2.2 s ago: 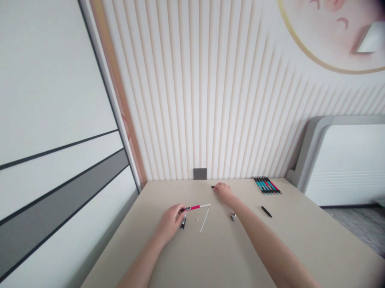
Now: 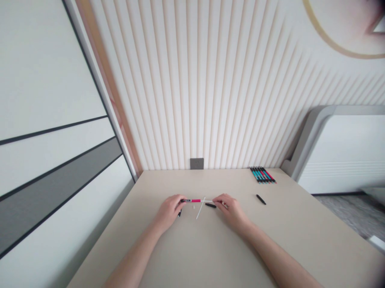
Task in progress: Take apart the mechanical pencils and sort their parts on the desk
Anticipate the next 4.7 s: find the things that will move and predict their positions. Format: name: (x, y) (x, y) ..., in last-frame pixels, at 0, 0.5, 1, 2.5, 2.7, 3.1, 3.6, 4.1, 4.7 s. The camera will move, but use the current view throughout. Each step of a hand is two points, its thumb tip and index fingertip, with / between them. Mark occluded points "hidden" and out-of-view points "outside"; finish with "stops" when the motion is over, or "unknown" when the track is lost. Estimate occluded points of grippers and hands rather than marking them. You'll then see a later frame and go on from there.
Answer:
pink mechanical pencil body: (195, 201) (196, 201) (198, 204) (193, 198) (195, 200) (199, 203) (201, 206) stops
black pencil grip section: (211, 206) (211, 206) (210, 204) (216, 196) (215, 198) (210, 204) (211, 206) stops
left hand: (185, 203)/(187, 202) (186, 203)/(187, 202) (188, 206)/(189, 205) (184, 201)/(185, 201) (184, 202)/(186, 201) (188, 207)/(190, 206) stops
right hand: (216, 202)/(213, 204) (217, 202)/(213, 204) (214, 206)/(210, 200) (222, 198)/(220, 198) (221, 199)/(218, 199) (217, 204)/(214, 204) (216, 203)/(217, 210) (214, 210)/(216, 216) (216, 209)/(214, 211)

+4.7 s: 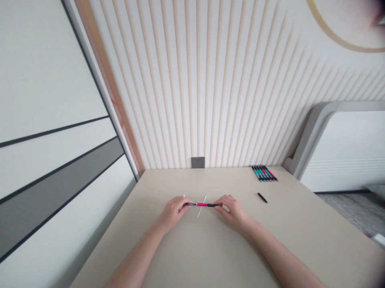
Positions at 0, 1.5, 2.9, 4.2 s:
right hand: (216, 207)/(215, 209) (216, 208)/(214, 206) (228, 193)/(224, 193) (228, 195)/(223, 193)

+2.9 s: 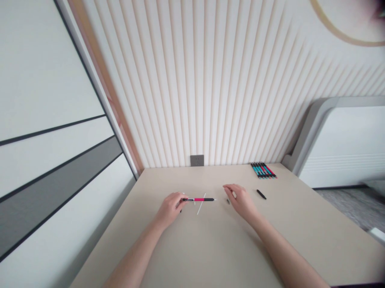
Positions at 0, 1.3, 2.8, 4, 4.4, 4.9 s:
pink mechanical pencil body: (199, 200) (199, 200) (200, 200) (197, 198) (203, 191) (211, 207)
black pencil grip section: (209, 199) (209, 199) (210, 200) (207, 202) (205, 202) (209, 221)
left hand: (187, 201)/(188, 200) (187, 202)/(187, 201) (188, 202)/(188, 201) (187, 196)/(186, 193) (201, 187)/(198, 177) (210, 200)/(207, 187)
right hand: (227, 191)/(223, 191) (227, 192)/(222, 191) (218, 198)/(215, 203) (214, 205)/(213, 208) (208, 209)/(209, 211) (211, 213)/(214, 184)

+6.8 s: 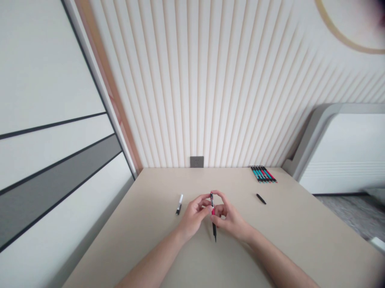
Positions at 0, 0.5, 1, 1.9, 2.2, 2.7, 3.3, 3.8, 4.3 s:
pink mechanical pencil body: (214, 214) (213, 213) (211, 210) (209, 198) (203, 195) (245, 173) (250, 173) stops
black pencil grip section: (215, 230) (214, 229) (212, 226) (207, 185) (198, 187) (242, 167) (248, 170) stops
left hand: (213, 207)/(213, 196) (213, 207)/(215, 204) (211, 204)/(213, 202) (211, 204)/(209, 195) (210, 202)/(209, 201) (213, 212)/(216, 213) (214, 218)/(218, 221) (215, 220)/(219, 222) (217, 221)/(220, 224)
right hand: (210, 216)/(211, 194) (210, 215)/(210, 193) (209, 215)/(211, 189) (216, 204)/(212, 195) (211, 209)/(207, 202) (249, 183)/(248, 182) (256, 180)/(254, 181) (259, 184)/(258, 187) (259, 182)/(258, 186)

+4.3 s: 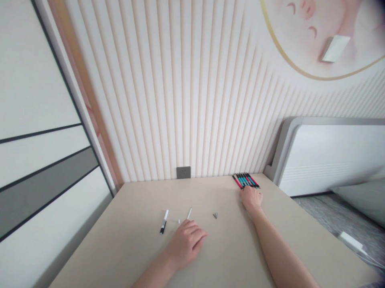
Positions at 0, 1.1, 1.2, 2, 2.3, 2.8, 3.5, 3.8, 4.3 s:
white mechanical pencil body: (164, 221) (164, 221) (164, 220) (165, 215) (165, 218) (178, 216) (180, 216) (180, 218) (182, 220)
tiny white plastic piece: (179, 222) (179, 222) (179, 222) (179, 222) (183, 216) (191, 206) (188, 214) (187, 216) (188, 219)
left hand: (204, 237)/(207, 240) (190, 224)/(194, 225) (181, 215)/(186, 215) (165, 218)/(167, 218) (166, 217)/(168, 218) (184, 214)/(186, 215) (186, 217)/(187, 212) (187, 216)/(188, 220) (188, 218)/(189, 224)
right hand: (245, 190)/(244, 194) (246, 190)/(246, 194) (246, 190)/(246, 194) (190, 218)/(187, 215) (180, 223)/(179, 225) (196, 212)/(190, 209) (191, 218)/(186, 218) (192, 217)/(187, 217) (191, 219)/(185, 220)

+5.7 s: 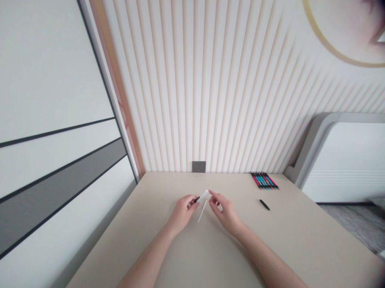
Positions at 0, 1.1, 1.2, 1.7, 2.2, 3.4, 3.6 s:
thin white lead tube: (202, 211) (211, 196) (210, 199) (210, 197) (212, 199) (212, 194) (212, 194)
right hand: (211, 204)/(207, 193) (218, 197)/(215, 199) (216, 199)/(214, 201) (218, 199)/(212, 190) (216, 199)/(215, 202) (230, 208)/(231, 208) (230, 209)/(230, 210)

